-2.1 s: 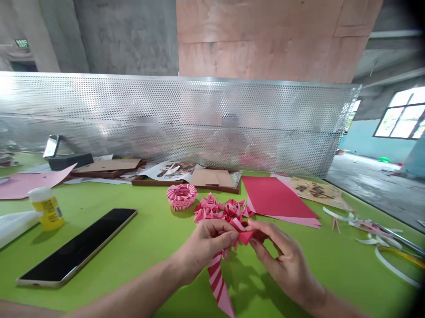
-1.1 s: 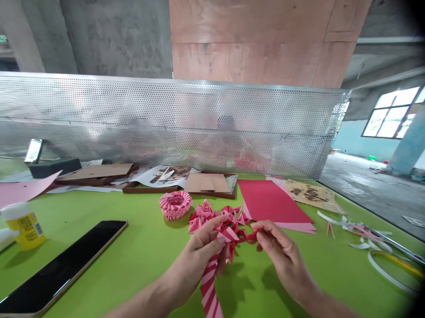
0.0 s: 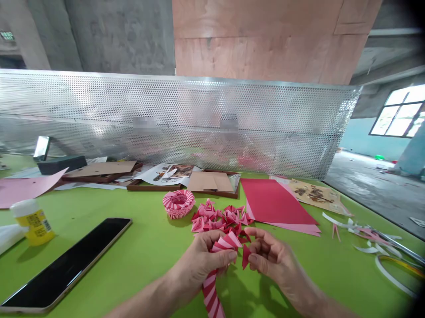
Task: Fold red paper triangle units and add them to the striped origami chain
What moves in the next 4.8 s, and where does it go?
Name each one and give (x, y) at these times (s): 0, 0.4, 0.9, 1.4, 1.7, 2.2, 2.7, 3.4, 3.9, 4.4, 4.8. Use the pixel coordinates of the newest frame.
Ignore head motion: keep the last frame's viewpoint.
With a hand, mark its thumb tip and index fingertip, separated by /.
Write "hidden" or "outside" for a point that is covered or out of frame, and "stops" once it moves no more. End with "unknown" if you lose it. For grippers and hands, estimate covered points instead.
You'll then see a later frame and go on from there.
pink and red striped origami chain: (211, 276) (212, 278) (212, 272) (212, 272) (213, 275) (218, 283) (212, 285) (213, 272) (221, 259) (229, 267) (227, 263)
red folded paper triangle: (246, 256) (240, 270) (240, 261) (246, 257) (251, 246) (247, 252) (246, 255) (252, 236) (259, 239) (261, 263) (259, 265)
left hand: (242, 254)/(234, 253) (243, 258)/(236, 261) (237, 248)/(233, 256) (235, 245)/(231, 255) (239, 251)/(234, 260) (251, 265)/(246, 262) (247, 261)/(238, 266) (225, 231)/(227, 260) (231, 239)/(243, 257) (242, 270)/(250, 274) (238, 267)/(245, 269)
right hand: (248, 255)/(245, 232) (244, 268)/(238, 238) (243, 273)/(238, 254) (247, 262)/(246, 266) (253, 251)/(252, 253) (247, 248)/(248, 259) (256, 257)/(246, 246) (254, 238)/(249, 237) (261, 245)/(255, 239) (267, 268)/(258, 262) (264, 268)/(255, 264)

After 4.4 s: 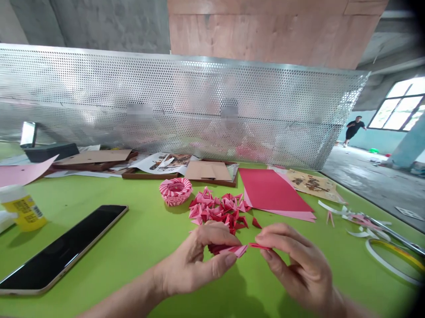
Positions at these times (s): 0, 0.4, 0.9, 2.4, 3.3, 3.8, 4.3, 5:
pink and red striped origami chain: (226, 251) (224, 247) (225, 248) (227, 251) (226, 248) (226, 247) (226, 249) (233, 210)
red folded paper triangle: (258, 246) (256, 249) (254, 247) (249, 253) (247, 248) (244, 249) (245, 251) hidden
left hand: (239, 253)/(247, 257) (236, 250)/(241, 252) (237, 252)/(241, 259) (242, 256)/(239, 272) (242, 254)/(244, 264) (241, 250)/(241, 264) (240, 254)/(241, 256) (226, 210)/(227, 203)
right hand: (264, 251)/(256, 246) (261, 251)/(252, 247) (261, 253)/(252, 249) (256, 255)/(244, 253) (258, 250)/(246, 249) (252, 250)/(242, 251) (249, 253)/(237, 248) (262, 212)/(260, 208)

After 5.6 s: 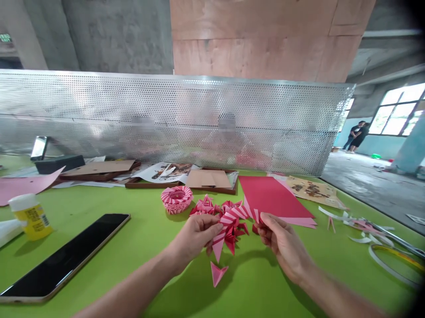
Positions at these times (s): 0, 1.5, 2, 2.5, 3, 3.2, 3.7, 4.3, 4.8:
pink and red striped origami chain: (229, 217) (182, 230) (205, 228) (204, 238) (216, 235) (216, 235) (217, 237) (218, 240) (211, 232)
pink folded paper triangle: (217, 274) (216, 277) (247, 219) (239, 213) hidden hidden hidden hidden hidden
left hand: (226, 226)/(225, 239) (212, 210)/(212, 204) (228, 215)/(230, 211) (228, 230)/(231, 225) (231, 237)/(235, 223) (232, 236)/(237, 226) (231, 240)/(238, 225) (232, 242)/(239, 228) (226, 227)/(228, 216)
right hand: (260, 215)/(256, 220) (225, 287)/(213, 280) (253, 224)/(247, 224) (243, 215)/(238, 217) (238, 228)/(243, 243) (236, 231)/(242, 248) (235, 230)/(242, 248) (234, 232)/(241, 251) (234, 229)/(230, 221)

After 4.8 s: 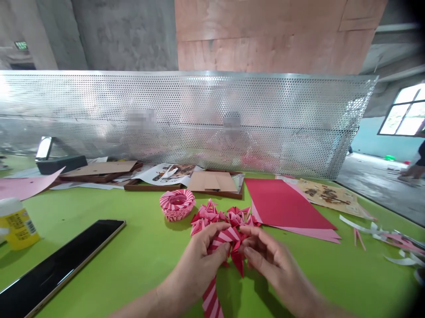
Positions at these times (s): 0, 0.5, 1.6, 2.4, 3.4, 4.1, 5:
pink and red striped origami chain: (216, 247) (219, 247) (223, 254) (226, 246) (226, 245) (224, 255) (222, 255)
red folded paper triangle: (269, 244) (269, 244) (269, 244) (269, 244) (269, 244) (267, 241) (264, 253)
left hand: (234, 242)/(236, 226) (238, 245)/(240, 230) (245, 250)/(244, 233) (233, 237)/(235, 249) (228, 236)/(231, 240) (231, 239)/(232, 244) (229, 234)/(229, 241)
right hand: (244, 245)/(239, 233) (244, 248)/(237, 233) (246, 246)/(240, 230) (266, 220)/(258, 213) (272, 213)/(266, 204) (268, 242)/(274, 247) (269, 238)/(265, 236)

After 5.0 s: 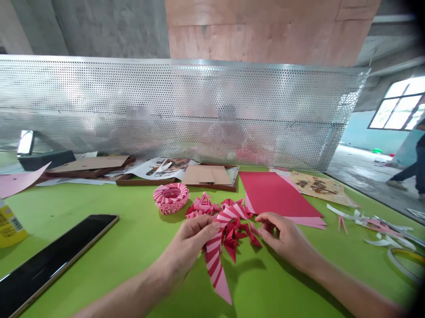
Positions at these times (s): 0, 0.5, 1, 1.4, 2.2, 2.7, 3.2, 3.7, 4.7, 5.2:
pink folded paper triangle: hidden hidden (256, 215) (256, 214) (250, 233) (236, 257) (232, 257) (233, 249) (238, 245) (243, 245)
left hand: (221, 224)/(221, 231) (222, 225)/(225, 232) (220, 221)/(222, 233) (220, 221)/(222, 233) (225, 233)/(225, 232) (238, 249)/(236, 255) (236, 248)/(231, 256) (243, 246)/(236, 254) (236, 248)/(241, 250) (234, 252)/(244, 244)
right hand: (260, 227)/(256, 225) (257, 232)/(257, 232) (262, 218)/(260, 223) (262, 220)/(261, 224) (264, 243)/(255, 241) (259, 277)/(238, 272) (243, 265)/(234, 264) (233, 251)/(235, 255) (241, 251)/(237, 246) (245, 250)/(240, 247)

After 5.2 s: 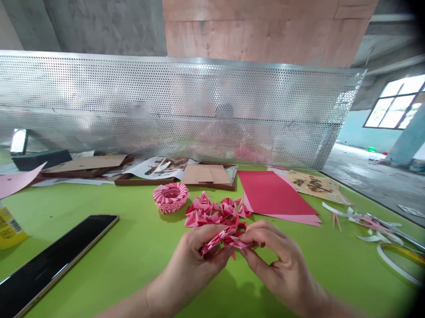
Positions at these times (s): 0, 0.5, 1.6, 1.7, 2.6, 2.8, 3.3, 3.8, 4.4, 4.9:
pink and red striped origami chain: (215, 241) (212, 240) (198, 275) (198, 278) (206, 263) (208, 261) (214, 264) (217, 263) (221, 245) (223, 249)
pink folded paper triangle: (242, 244) (244, 235) (243, 231) (243, 232) (248, 232) (249, 235) (252, 239) (251, 244) (253, 250) (253, 252)
left hand: (234, 250)/(243, 243) (233, 249)/(234, 248) (234, 237)/(233, 237) (237, 245)/(233, 237) (230, 245)/(236, 227) (227, 245)/(236, 227) (220, 243)/(233, 226) (218, 244)/(232, 229) (222, 259)/(234, 237) (220, 259)/(237, 239)
right hand: (244, 248)/(239, 246) (245, 241)/(244, 246) (246, 229)/(244, 241) (244, 230)/(242, 242) (250, 235)/(247, 244) (251, 238)/(247, 247) (254, 244)/(250, 252) (254, 249)/(250, 258) (259, 256)/(250, 253) (258, 256)/(249, 256)

